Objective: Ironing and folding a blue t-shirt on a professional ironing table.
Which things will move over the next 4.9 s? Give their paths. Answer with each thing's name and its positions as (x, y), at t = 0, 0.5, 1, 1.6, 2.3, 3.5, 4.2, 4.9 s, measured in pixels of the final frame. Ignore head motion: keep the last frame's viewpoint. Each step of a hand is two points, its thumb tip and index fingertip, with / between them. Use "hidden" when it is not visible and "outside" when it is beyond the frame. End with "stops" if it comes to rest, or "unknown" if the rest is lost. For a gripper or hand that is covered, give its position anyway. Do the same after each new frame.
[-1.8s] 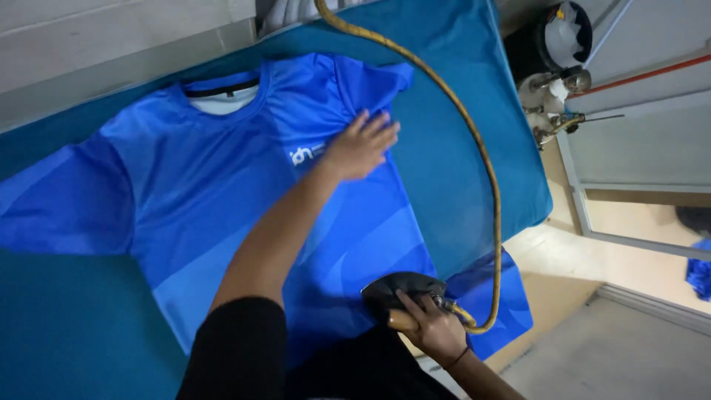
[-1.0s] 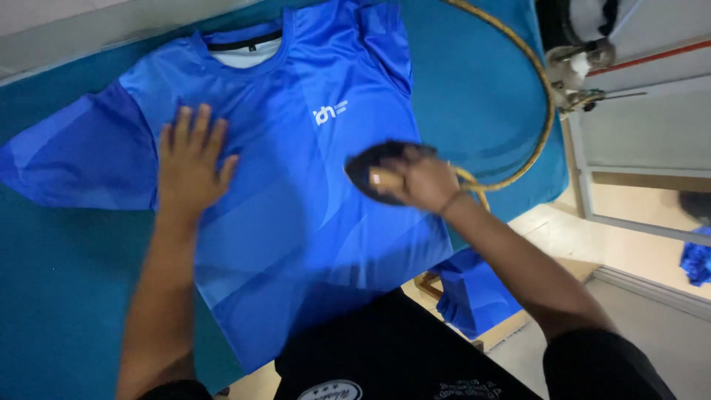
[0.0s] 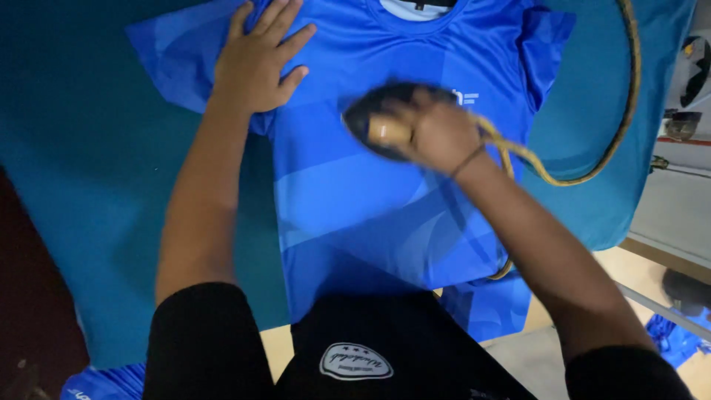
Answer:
blue t-shirt with white logo: (389, 161) (404, 139) (404, 139) (400, 165) (411, 134) (384, 186) (413, 210) (400, 218)
black steam iron with wooden handle: (400, 122) (388, 198) (333, 147) (332, 231) (544, 128) (568, 133) (600, 160) (414, 165)
left hand: (304, 74)/(310, 32) (287, 90)/(289, 42) (262, 53)/(273, 4) (268, 84)/(248, 24) (266, 226)/(246, 212) (267, 297)/(265, 291) (389, 93)/(376, 67) (355, 108)/(349, 95)
right hand: (391, 138)/(386, 104) (377, 229)/(355, 202) (305, 177)/(285, 150) (331, 266)/(325, 230) (591, 142)/(627, 111) (467, 277)/(470, 267) (632, 161)/(685, 151) (406, 153)/(433, 125)

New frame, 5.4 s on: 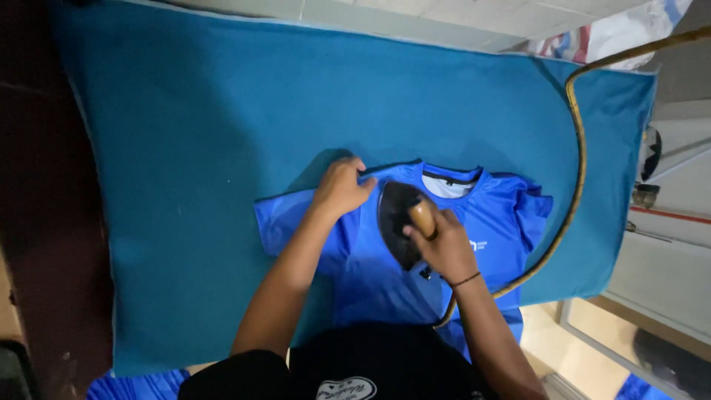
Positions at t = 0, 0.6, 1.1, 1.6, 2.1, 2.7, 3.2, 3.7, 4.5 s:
blue t-shirt with white logo: (405, 278) (393, 281) (399, 281) (410, 270) (414, 280) (374, 325) (339, 318) (332, 333) (363, 354)
black steam iron with wooden handle: (408, 226) (411, 243) (404, 244) (410, 187) (385, 183) (374, 178) (351, 178) stops
left hand: (371, 176)/(361, 164) (358, 173)/(359, 169) (367, 183)/(359, 168) (354, 168)/(345, 166) (329, 207)/(314, 194) (260, 263)/(245, 260) (259, 275)/(245, 262) (251, 268)/(241, 265) (276, 243)/(249, 229)
right hand: (406, 230)/(419, 203) (414, 168)/(417, 163) (400, 257)/(419, 218) (412, 173)/(446, 143) (377, 186)/(387, 146) (318, 201)/(315, 191) (229, 199)/(230, 203) (212, 203)/(212, 201) (299, 284)/(304, 276)

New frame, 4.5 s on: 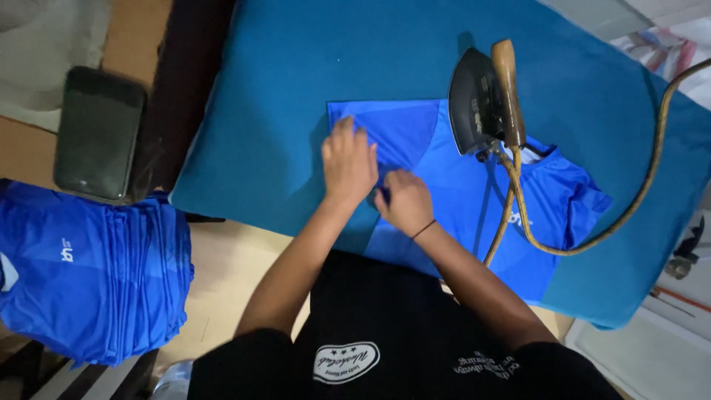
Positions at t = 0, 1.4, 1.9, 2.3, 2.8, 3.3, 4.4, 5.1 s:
blue t-shirt with white logo: (472, 217) (468, 171) (468, 171) (452, 188) (447, 192) (464, 205) (475, 197) (477, 200)
black steam iron with wooden handle: (483, 102) (430, 151) (417, 192) (438, 116) (374, 109) (355, 107) (355, 153) (350, 150)
left hand: (371, 148)/(356, 124) (370, 143)/(359, 112) (368, 142)/(359, 111) (379, 194)/(368, 192) (361, 174)/(345, 175) (346, 177)/(330, 172) (393, 225)/(385, 228) (389, 236)/(381, 237)
right hand: (378, 193)/(387, 185) (434, 148)/(450, 118) (416, 206)/(416, 179) (437, 121)/(443, 87) (372, 122)/(368, 85) (346, 113)/(351, 87) (350, 174)/(339, 144) (336, 159)/(334, 130)

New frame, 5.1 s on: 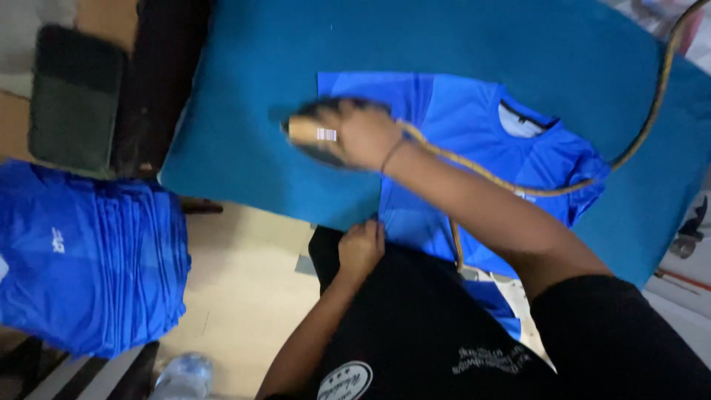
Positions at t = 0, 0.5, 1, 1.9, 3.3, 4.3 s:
blue t-shirt with white logo: (472, 183) (479, 185) (470, 191) (487, 186) (513, 208) (520, 190)
black steam iron with wooden handle: (337, 133) (335, 159) (445, 129) (441, 188) (668, 269) (668, 269)
left hand: (383, 225)/(375, 227) (383, 247)/(376, 240) (334, 77)/(338, 52) (338, 55)/(336, 42) (560, 201)/(583, 182) (575, 238)/(591, 205)
right hand: (322, 143)/(319, 113) (316, 174)/(314, 134) (437, 130)/(444, 92) (434, 200)/(442, 161) (596, 225)/(603, 232) (626, 240)/(669, 235)

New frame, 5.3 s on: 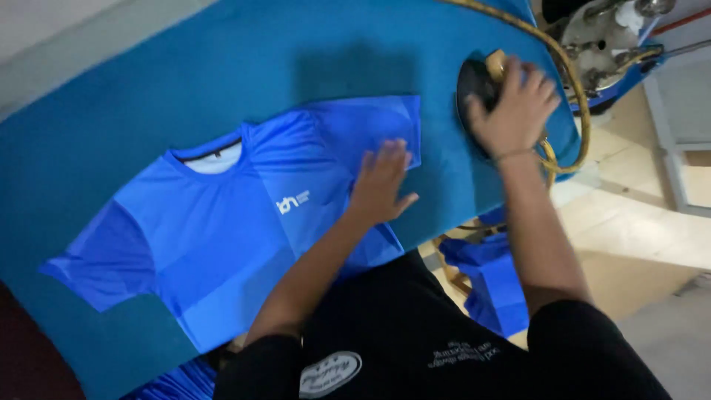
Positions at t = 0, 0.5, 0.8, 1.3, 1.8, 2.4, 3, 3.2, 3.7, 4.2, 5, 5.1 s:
blue t-shirt with white logo: (261, 233) (261, 233) (261, 233) (261, 233) (261, 233) (287, 218) (289, 201) (289, 201) (263, 201) (260, 210) (268, 205) (278, 206)
black steam iron with wooden handle: (492, 106) (413, 146) (356, 115) (432, 124) (425, 119) (425, 114) (402, 120) (416, 148) (413, 137) (475, 86) (477, 84) (478, 105)
left hand: (415, 197)/(400, 150) (323, 138)/(302, 108) (296, 131)/(282, 96) (304, 134)/(288, 98) (404, 194)/(401, 181) (394, 189)/(395, 188) (336, 138)/(323, 105) (326, 139)/(312, 105) (317, 94)/(312, 76) (317, 96)/(314, 81) (379, 162)/(388, 150) (360, 189)/(364, 175)
right hand: (469, 101)/(510, 64) (401, 133)/(412, 100) (338, 107)/(348, 76) (418, 97)/(441, 82) (414, 98)/(434, 81) (416, 93)/(435, 79) (392, 108)/(406, 92) (408, 128)/(422, 108) (404, 116)/(419, 98) (465, 62)/(490, 48) (477, 62)/(493, 45) (471, 89)/(479, 69)

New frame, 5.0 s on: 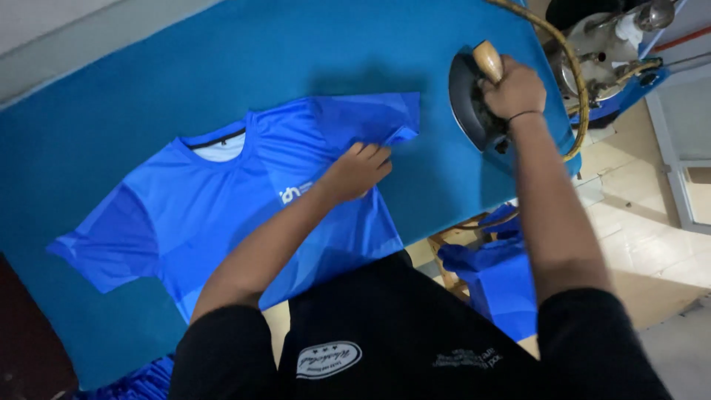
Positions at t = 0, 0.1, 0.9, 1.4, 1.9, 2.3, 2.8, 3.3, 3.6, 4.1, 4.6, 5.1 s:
blue t-shirt with white logo: (256, 222) (267, 221) (282, 203) (291, 204) (289, 213) (283, 220) (287, 215) (291, 215) (291, 217) (283, 205) stops
black steam iron with wooden handle: (481, 100) (480, 125) (398, 189) (382, 164) (362, 140) (351, 138) (355, 104) (359, 113) (351, 109) (311, 51) (319, 21) (307, 145)
left hand: (374, 180)/(384, 169) (353, 206)/(357, 193) (343, 98)/(337, 74) (344, 80)/(344, 77) (354, 82)/(345, 76) (291, 107)/(286, 102) (293, 97)/(285, 95) (292, 100)/(289, 96) (286, 98)/(284, 95) (290, 147)/(272, 113) (288, 138)/(261, 101) (233, 150)/(199, 123)
right hand: (482, 82)/(500, 64) (472, 112)/(483, 90) (386, 182)/(401, 160) (380, 152)/(401, 145) (359, 135)/(374, 120) (348, 131)/(365, 106) (350, 88)/(368, 71) (356, 100)/(371, 80) (344, 92)/(362, 75) (302, 35)/outside outside (300, 138)/(307, 105)

